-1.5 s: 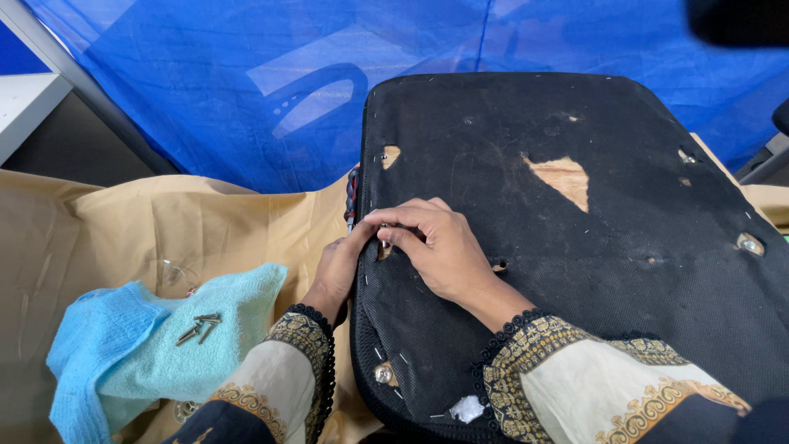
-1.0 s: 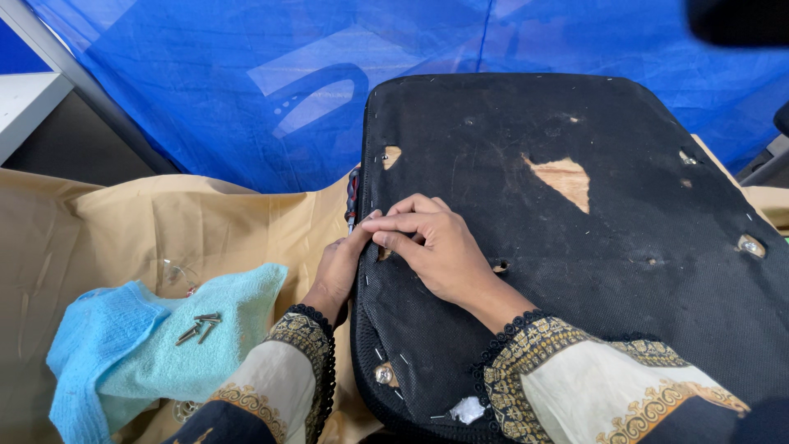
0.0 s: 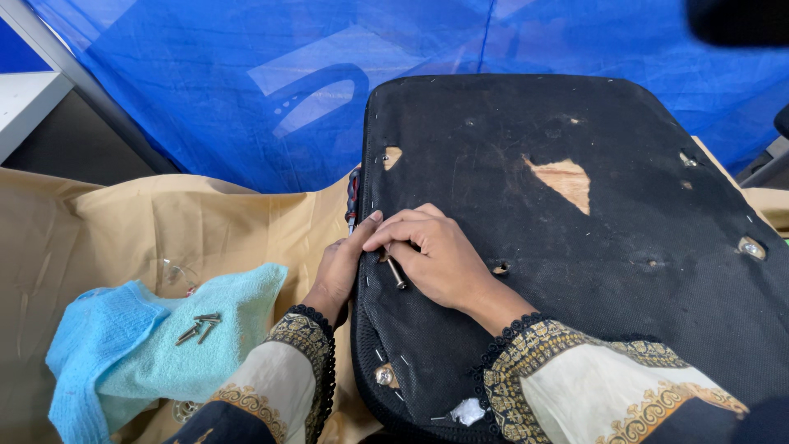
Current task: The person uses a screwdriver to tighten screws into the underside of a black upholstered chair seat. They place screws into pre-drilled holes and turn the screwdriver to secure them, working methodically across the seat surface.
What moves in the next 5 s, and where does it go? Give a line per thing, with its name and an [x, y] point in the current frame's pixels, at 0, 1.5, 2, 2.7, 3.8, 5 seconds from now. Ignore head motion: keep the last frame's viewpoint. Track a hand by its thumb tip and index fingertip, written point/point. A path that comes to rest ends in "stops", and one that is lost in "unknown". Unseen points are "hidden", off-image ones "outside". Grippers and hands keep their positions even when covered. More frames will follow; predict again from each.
silver screw: [394, 271] [391, 245] [391, 239] [388, 246] [387, 241] [388, 237]
right hand: [388, 245]/[368, 244] [392, 244]/[394, 239] [397, 233]/[393, 217] [393, 245]/[381, 235] [391, 238]/[370, 227] [387, 239]/[373, 223]

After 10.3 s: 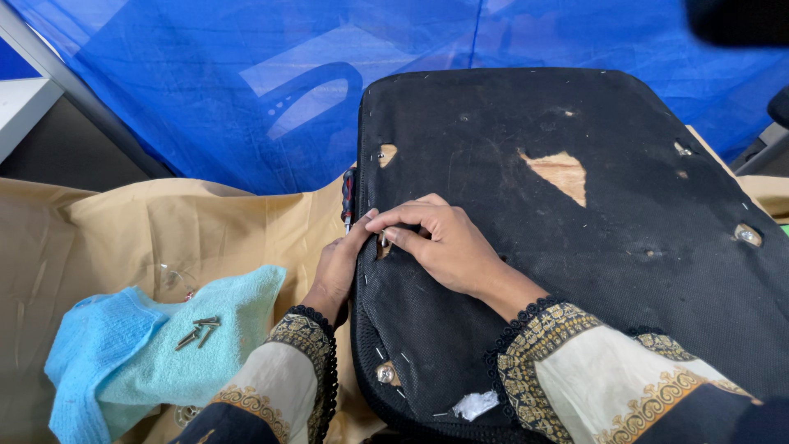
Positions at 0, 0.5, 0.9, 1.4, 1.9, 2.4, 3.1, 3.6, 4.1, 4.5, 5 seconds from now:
silver screw: [383, 238] [384, 233] [384, 238] [383, 243] [389, 217] [405, 169] [419, 199] [443, 206] [245, 328] stops
red and black screwdriver: [348, 200] [347, 197] [347, 200] [347, 199] [343, 196] [338, 139] [370, 154] [396, 160] [394, 169] [468, 129] [607, 130]
black upholstered chair seat: [558, 234] [558, 234] [558, 234] [558, 234] [558, 234] [558, 234] [558, 234] [558, 234] [558, 234] [558, 234] [661, 235]
left hand: [368, 215]/[381, 237] [365, 214]/[381, 230] [368, 215]/[381, 238] [368, 215]/[382, 237] [368, 212]/[378, 241] [384, 169]/[374, 200] [401, 195]/[392, 226] [419, 203]/[409, 229] [417, 221]/[408, 245] [459, 215]/[447, 219] [536, 219]/[501, 174]
right hand: [385, 235]/[370, 225] [389, 230]/[370, 215] [385, 231]/[368, 220] [382, 239]/[369, 231] [400, 209]/[390, 200] [418, 163]/[412, 159] [428, 196]/[431, 195] [446, 199]/[454, 202] [438, 169]/[446, 190] [443, 134]/[441, 154] [585, 122]/[569, 139]

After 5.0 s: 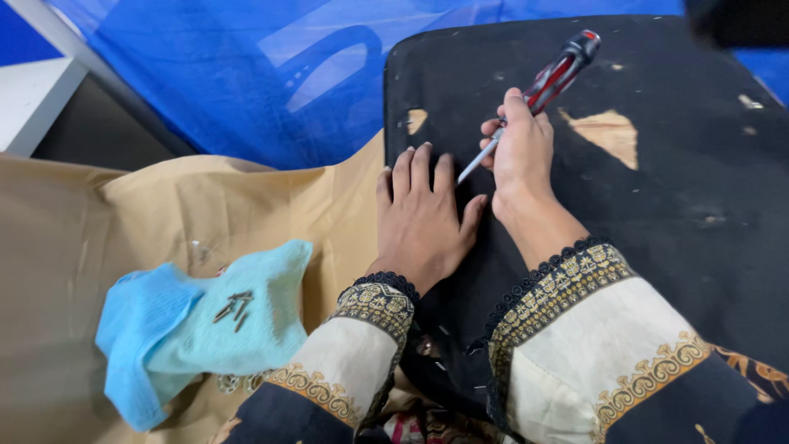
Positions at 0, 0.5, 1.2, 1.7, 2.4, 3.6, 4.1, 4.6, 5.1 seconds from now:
red and black screwdriver: [539, 96] [584, 126] [562, 131] [440, 167] [394, 196] [381, 195] [334, 209] [312, 225] [268, 252]
black upholstered chair seat: [592, 197] [487, 222] [552, 210] [525, 211] [492, 209] stops
left hand: [478, 197]/[439, 155] [502, 217]/[455, 171] [476, 237]/[454, 185] [391, 312]/[382, 266] [359, 348]/[344, 318] [345, 343]/[342, 323] [345, 346]/[346, 330] [351, 348]/[345, 335] [345, 347]/[347, 327]
right hand: [517, 91]/[505, 110] [565, 116]/[553, 139] [545, 116]/[525, 133] [417, 165]/[410, 187] [370, 201]/[371, 213] [350, 215]/[350, 216] [305, 249]/[312, 226] [250, 213]/[276, 177] [220, 242]/[224, 131]

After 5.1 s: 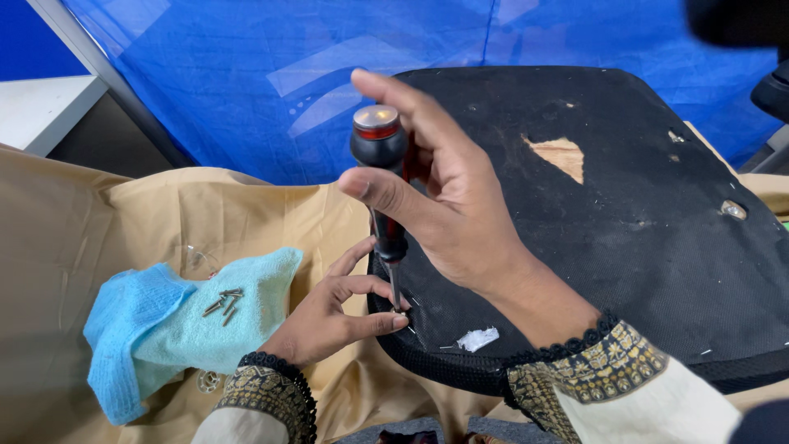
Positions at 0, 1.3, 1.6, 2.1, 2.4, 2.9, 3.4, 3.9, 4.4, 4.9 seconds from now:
red and black screwdriver: [386, 207] [379, 204] [387, 200] [387, 201] [388, 197] [381, 202] [384, 198] [375, 205] [364, 206] [399, 193]
black upholstered chair seat: [560, 215] [560, 215] [560, 215] [560, 215] [560, 215] [560, 215] [560, 215] [560, 215] [566, 213] [560, 191]
left hand: [398, 327]/[401, 310] [397, 329]/[399, 315] [399, 330]/[398, 318] [399, 329]/[399, 317] [399, 329]/[401, 315] [401, 329]/[401, 315] [399, 326]/[402, 310] [398, 329]/[401, 316] [407, 338]/[408, 322] [433, 317]/[428, 303]
right hand: [358, 187]/[365, 98] [351, 140]/[336, 114] [390, 105]/[350, 103] [372, 113]/[337, 114] [394, 98]/[341, 98] [374, 109]/[339, 112] [360, 116]/[334, 114] [356, 132]/[330, 124] [333, 130]/[309, 130] [368, 116]/[353, 104]

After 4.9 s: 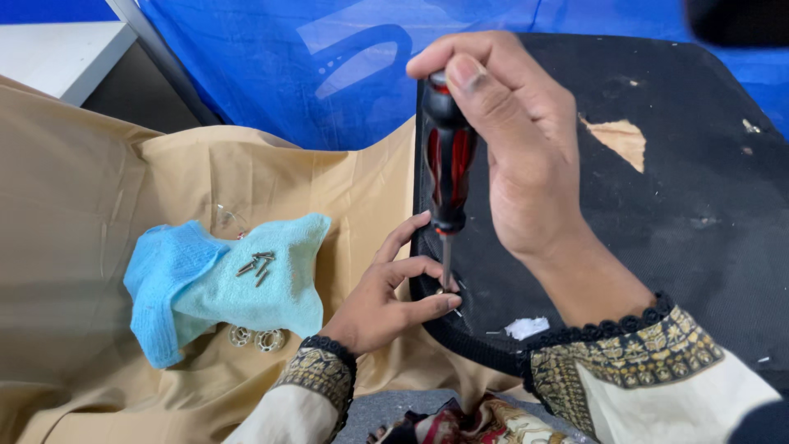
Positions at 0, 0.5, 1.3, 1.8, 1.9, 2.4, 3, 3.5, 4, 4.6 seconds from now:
red and black screwdriver: [449, 176] [441, 182] [426, 191] [432, 204] [434, 209] [437, 219] [447, 227] [443, 223] [442, 229] [434, 223]
black upholstered chair seat: [616, 203] [600, 205] [612, 239] stops
left hand: [452, 307]/[449, 292] [437, 296]/[432, 284] [427, 307]/[426, 279] [424, 305]/[429, 286] stops
right hand: [434, 87]/[419, 72] [435, 97]/[418, 74] [406, 111]/[392, 91] [417, 126]/[399, 106] [411, 126]/[403, 88] [429, 133]/[408, 92] [452, 127]/[406, 119] [460, 130]/[407, 108] [454, 122]/[401, 133] [410, 140]/[391, 123]

